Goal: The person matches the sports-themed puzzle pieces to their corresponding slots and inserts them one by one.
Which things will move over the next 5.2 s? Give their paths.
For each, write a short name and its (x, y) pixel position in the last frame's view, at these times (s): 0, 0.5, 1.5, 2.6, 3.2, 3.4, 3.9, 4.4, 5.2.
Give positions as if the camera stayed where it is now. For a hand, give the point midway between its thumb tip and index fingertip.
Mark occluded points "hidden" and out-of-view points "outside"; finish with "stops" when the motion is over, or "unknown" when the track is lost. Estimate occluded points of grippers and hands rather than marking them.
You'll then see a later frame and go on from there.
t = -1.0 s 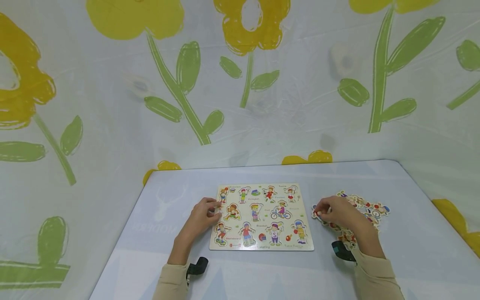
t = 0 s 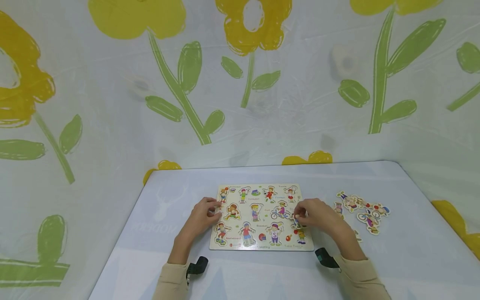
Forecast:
swimmer puzzle piece with blue cap: (297, 219) (277, 223) (247, 234) stops
right hand: (295, 220) (276, 225) (246, 235) (244, 236) (260, 229) (278, 220) (316, 214) (334, 213) (336, 212)

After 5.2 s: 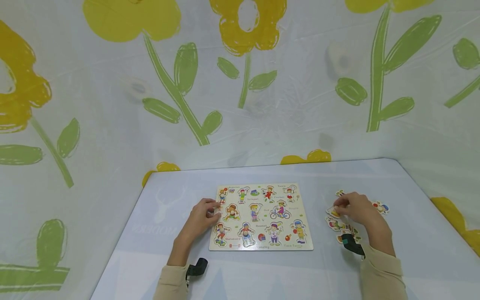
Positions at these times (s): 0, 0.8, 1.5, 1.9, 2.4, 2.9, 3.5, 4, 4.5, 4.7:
golfer puzzle piece with purple trousers: (335, 210) (327, 209) (324, 210) (319, 210) (314, 210) (304, 211) (296, 210) (290, 210) (281, 212) (276, 213)
right hand: (335, 211) (326, 208) (323, 209) (317, 208) (311, 208) (302, 211) (293, 210) (288, 210) (278, 212) (274, 213)

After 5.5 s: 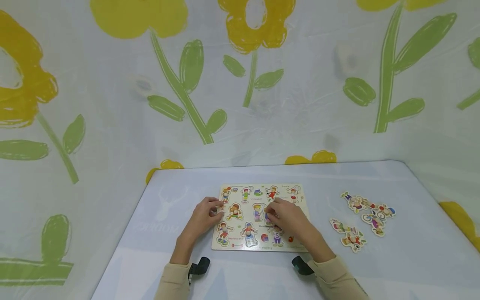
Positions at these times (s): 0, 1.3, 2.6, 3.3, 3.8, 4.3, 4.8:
golfer puzzle piece with purple trousers: (269, 216) (258, 213) stops
badminton player puzzle piece with green shorts: (342, 227) (342, 227) hidden (342, 227) (340, 218) stops
right hand: (265, 217) (256, 212) (325, 224) (342, 230) (340, 221) stops

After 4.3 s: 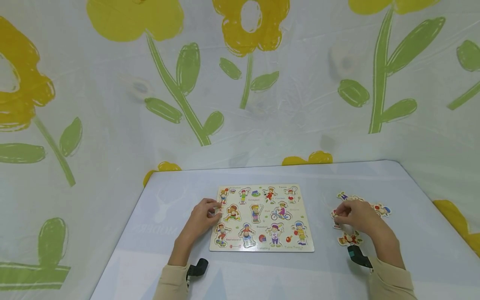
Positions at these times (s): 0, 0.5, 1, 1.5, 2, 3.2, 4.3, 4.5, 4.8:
badminton player puzzle piece with green shorts: (338, 217) (339, 219) (334, 218) (328, 215) (323, 215) (317, 214) (308, 212) (306, 212) (304, 211)
right hand: (336, 220) (335, 221) (332, 218) (325, 216) (321, 214) (315, 213) (307, 211) (304, 211) (302, 211)

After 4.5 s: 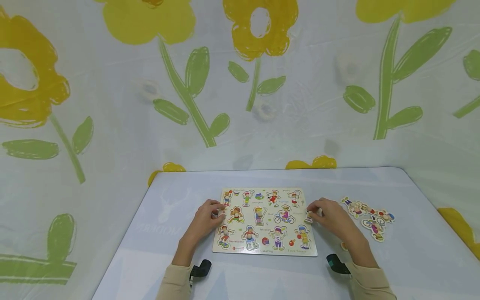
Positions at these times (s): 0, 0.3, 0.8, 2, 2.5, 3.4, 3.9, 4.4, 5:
badminton player puzzle piece with green shorts: (310, 216) (307, 215) (302, 214) (285, 210) (278, 209) (270, 207) (265, 205) (261, 205) (257, 204)
right hand: (308, 215) (305, 214) (299, 214) (282, 210) (276, 208) (267, 206) (262, 205) (258, 205) (254, 204)

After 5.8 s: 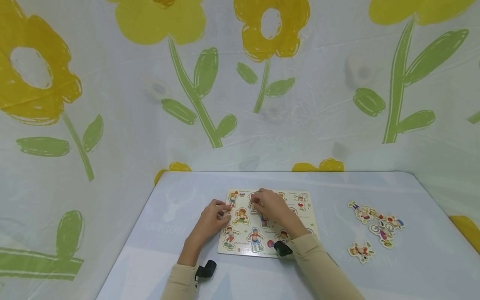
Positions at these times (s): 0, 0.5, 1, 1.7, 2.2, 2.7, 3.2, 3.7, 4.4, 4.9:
right hand: (251, 205) (250, 201) (249, 201) (256, 201) (257, 205) (264, 204) (274, 209) (285, 217) (303, 212) (313, 210)

